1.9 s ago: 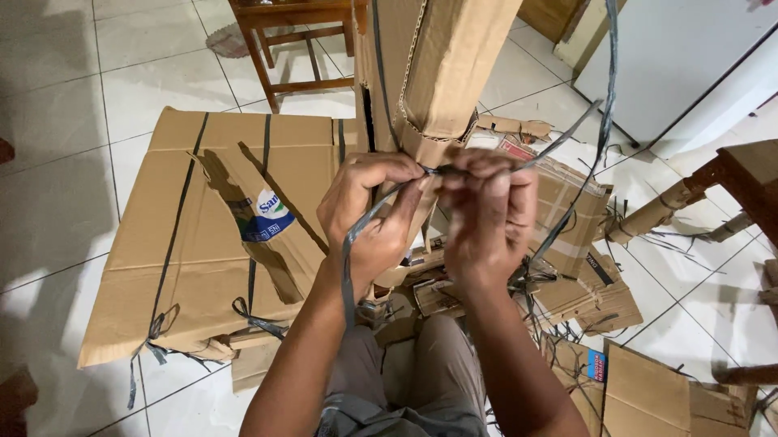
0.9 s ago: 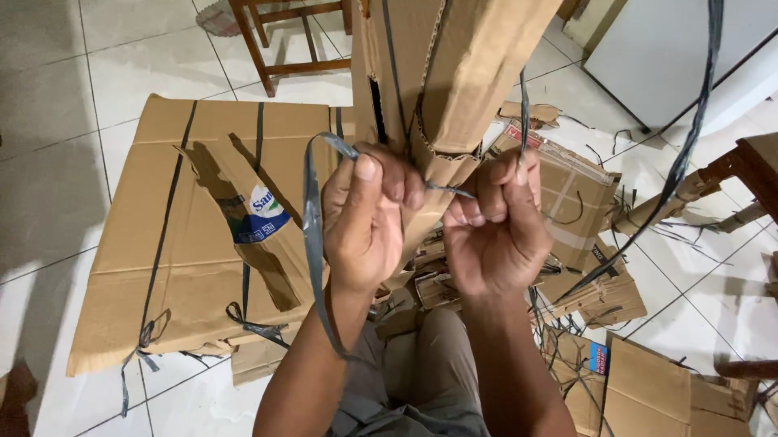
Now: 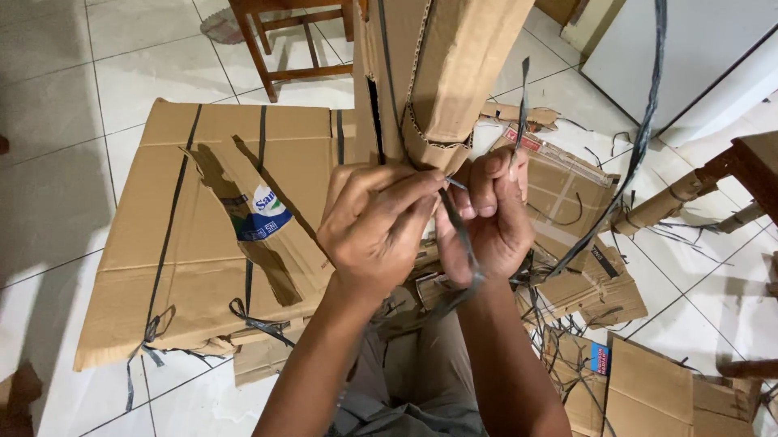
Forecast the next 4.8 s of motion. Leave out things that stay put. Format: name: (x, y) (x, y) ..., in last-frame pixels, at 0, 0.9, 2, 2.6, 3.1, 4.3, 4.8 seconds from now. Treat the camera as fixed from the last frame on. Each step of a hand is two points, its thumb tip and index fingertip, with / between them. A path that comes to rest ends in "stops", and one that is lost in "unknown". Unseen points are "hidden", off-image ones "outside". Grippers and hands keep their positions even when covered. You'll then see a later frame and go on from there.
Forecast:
gray plastic twine: (447, 181) (444, 186) (447, 186) (438, 179) (432, 186) (447, 176) (461, 174)
left hand: (432, 178)/(437, 178) (441, 174)/(436, 167) (439, 181)/(430, 178) (429, 182)/(426, 181) (425, 186)/(420, 182) (409, 193)/(413, 183) (448, 178)/(429, 201)
right hand: (510, 172)/(499, 170) (424, 291)/(417, 268) (443, 210)/(446, 207) (457, 193)/(456, 180) (454, 192)/(450, 203) (504, 192)/(497, 203) (579, 162)/(556, 172)

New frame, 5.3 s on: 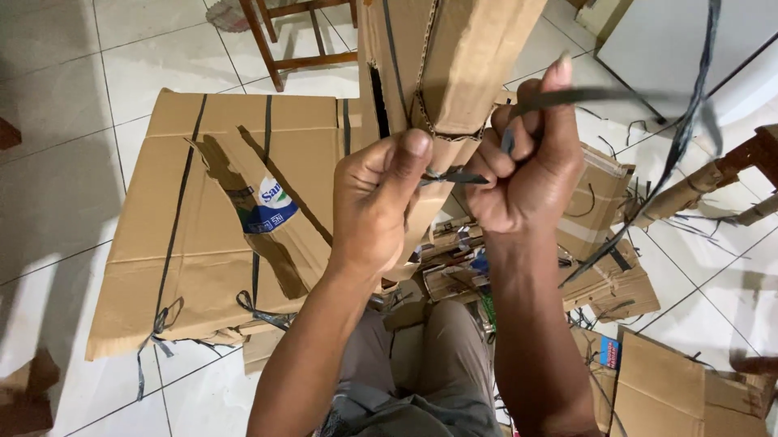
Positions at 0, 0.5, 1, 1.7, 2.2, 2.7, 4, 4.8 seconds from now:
gray plastic twine: (447, 177) (444, 167) (441, 175) (430, 145) stops
red-handled scissors: hidden hidden hidden hidden (443, 406) (424, 395) (413, 368) (467, 399)
left hand: (420, 145)/(420, 190) (425, 225)/(404, 202) (396, 274)/(408, 273) (419, 343)/(419, 330) (409, 359)/(412, 356) (413, 374)/(419, 369) (403, 375)/(401, 362) (468, 379)/(478, 360)
right hand: (566, 82)/(551, 132) (474, 257)/(454, 278) (413, 321)/(410, 337) (455, 364)/(443, 372) (503, 366)/(497, 368) (425, 411)/(423, 404) (427, 399)/(434, 389) (447, 400)/(465, 370)

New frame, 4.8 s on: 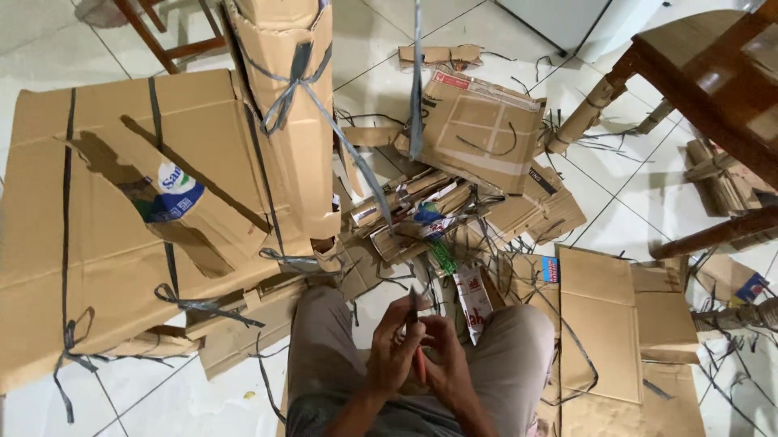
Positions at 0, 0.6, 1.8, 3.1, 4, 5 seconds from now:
gray plastic twine: (299, 85) (328, 97) (313, 117) (324, 126) (382, 151) (295, 88)
long twisted gray plastic twine: (417, 85) (417, 85) (417, 85) (417, 85) (474, 4) outside
red-handled scissors: (417, 340) (456, 291) (337, 204) (336, 193) (406, 205) outside
left hand: (421, 325)/(429, 307) (381, 190)/(383, 146) (298, 179)/(311, 177) (305, 191)/(319, 183) outside outside
right hand: (411, 352)/(423, 321) (451, 315)/(441, 284) (361, 227)/(333, 204) (361, 226)/(348, 217) (442, 224)/(406, 209) outside

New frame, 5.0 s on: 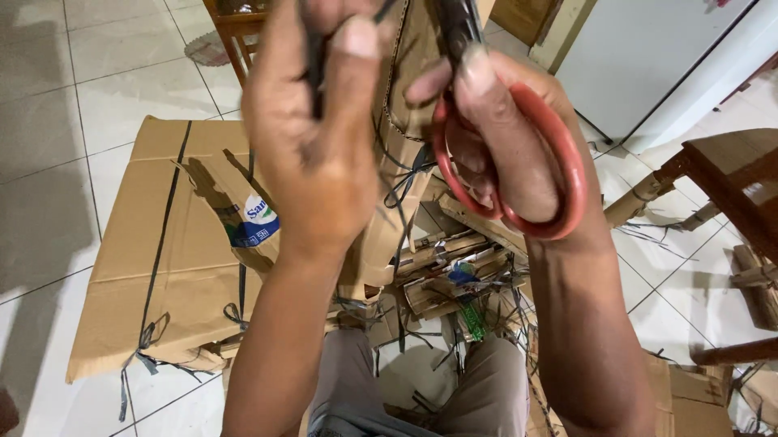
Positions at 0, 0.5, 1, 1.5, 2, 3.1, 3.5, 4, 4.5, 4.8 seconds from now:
tall cardboard-wrapped package: (405, 134) (405, 134) (405, 134) (405, 134) (405, 134) (384, 129) (420, 121) (413, 128) (379, 140) (383, 173)
gray plastic twine: (413, 174) (413, 174) (413, 174) (413, 174) (413, 174) (425, 156) (459, 154) (443, 152) (385, 137) (367, 127)
long twisted gray plastic twine: (316, 61) (350, 257) (411, 302) hidden hidden hidden hidden hidden hidden hidden
red-handled scissors: (486, 103) (472, 290) (455, 372) (466, 379) (426, 401) hidden hidden hidden hidden hidden
left hand: (366, 39)/(371, 26) (373, 250)/(385, 244) (419, 304)/(425, 307) (435, 327)/(412, 306) (419, 291)/(386, 260) (381, 207)/(364, 166) (412, 236)/(383, 203) (382, 227)/(372, 201) (399, 219)/(361, 190) (424, 265)/(368, 240)
right hand: (471, 80)/(416, 102) (433, 298)/(427, 264) (432, 379)/(437, 373) (451, 373)/(452, 362) (409, 415)/(413, 409) (361, 227)/(389, 203) (385, 214)/(396, 208) (378, 222)/(393, 218) (416, 325)/(418, 317) (441, 384)/(441, 378)

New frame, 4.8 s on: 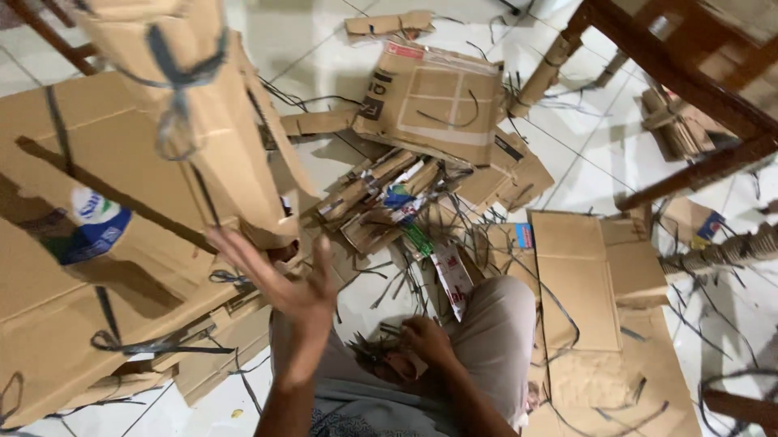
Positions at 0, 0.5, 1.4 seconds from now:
left hand: (329, 240)/(241, 236) (426, 310)/(430, 304) (397, 347)/(400, 341)
right hand: (403, 330)/(402, 323) (454, 319)/(449, 319) (485, 285)/(489, 285)

